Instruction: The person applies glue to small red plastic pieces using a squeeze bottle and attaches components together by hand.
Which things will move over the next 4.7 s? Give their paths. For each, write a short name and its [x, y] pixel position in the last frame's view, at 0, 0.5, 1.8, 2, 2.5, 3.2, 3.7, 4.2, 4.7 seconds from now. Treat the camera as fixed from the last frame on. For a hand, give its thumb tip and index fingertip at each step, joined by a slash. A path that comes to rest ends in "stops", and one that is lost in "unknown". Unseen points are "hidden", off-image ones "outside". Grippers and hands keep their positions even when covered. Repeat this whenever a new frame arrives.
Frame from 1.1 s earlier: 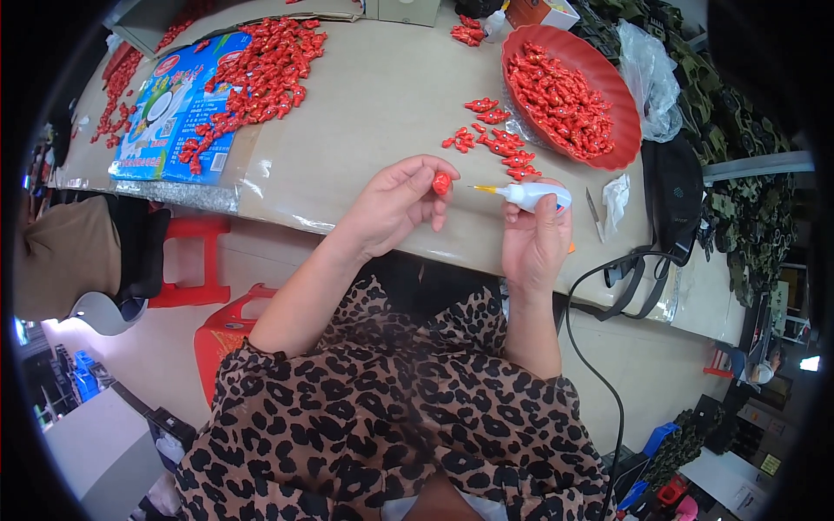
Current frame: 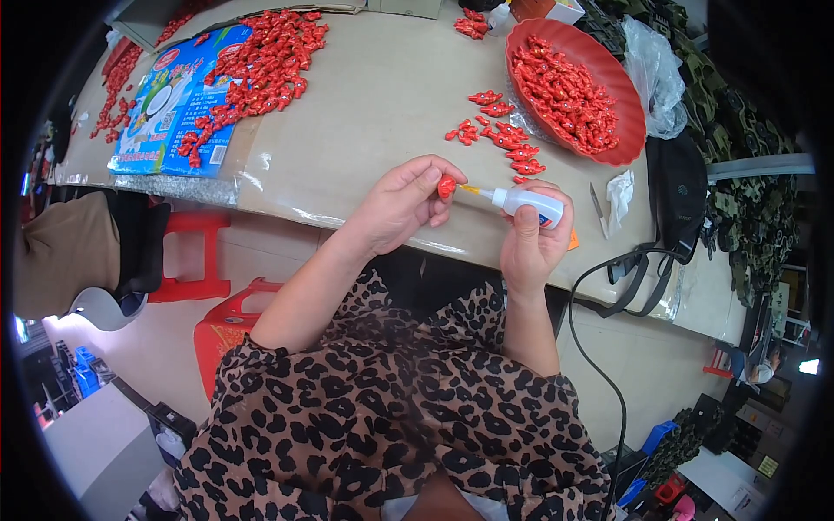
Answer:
left hand: [439, 168]/[462, 182] [438, 171]/[461, 179] [440, 175]/[456, 175] [441, 176]/[455, 175] [445, 186]/[448, 171] stops

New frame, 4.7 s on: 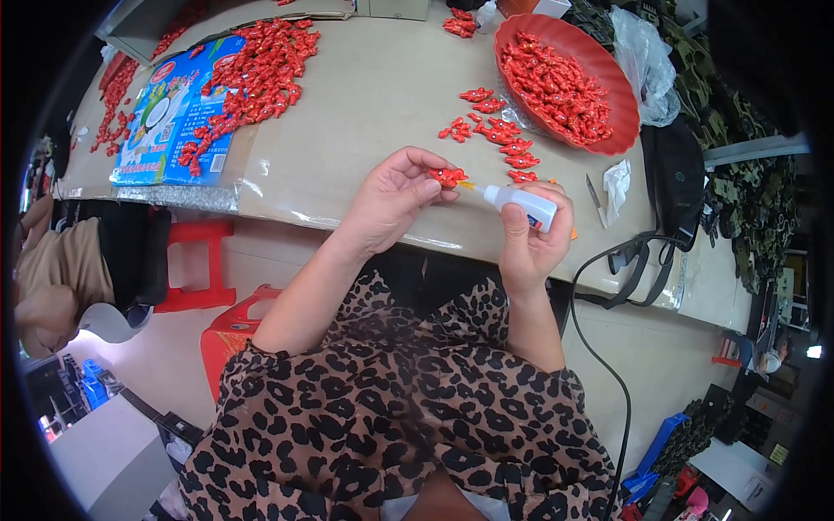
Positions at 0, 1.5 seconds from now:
small red plastic ornament: [448, 177] [425, 179]
white glue squeeze bottle with yellow nozzle: [521, 204] [497, 146]
left hand: [440, 184]/[444, 166] [406, 171]/[421, 167]
right hand: [507, 206]/[531, 192] [469, 143]/[481, 131]

